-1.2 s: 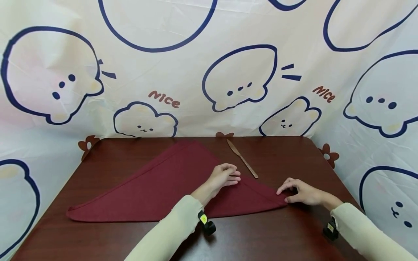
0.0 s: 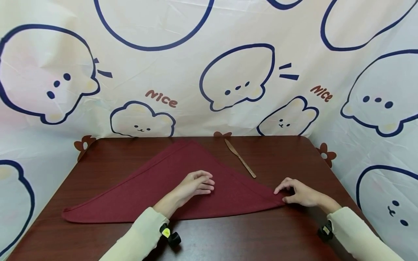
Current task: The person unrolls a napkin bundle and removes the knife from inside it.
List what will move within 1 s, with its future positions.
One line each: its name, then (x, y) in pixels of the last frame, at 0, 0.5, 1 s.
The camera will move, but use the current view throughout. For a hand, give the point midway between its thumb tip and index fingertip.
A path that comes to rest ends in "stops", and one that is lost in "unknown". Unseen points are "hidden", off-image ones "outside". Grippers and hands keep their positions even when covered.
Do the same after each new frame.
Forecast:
left hand: (207, 177) (194, 178) (185, 178)

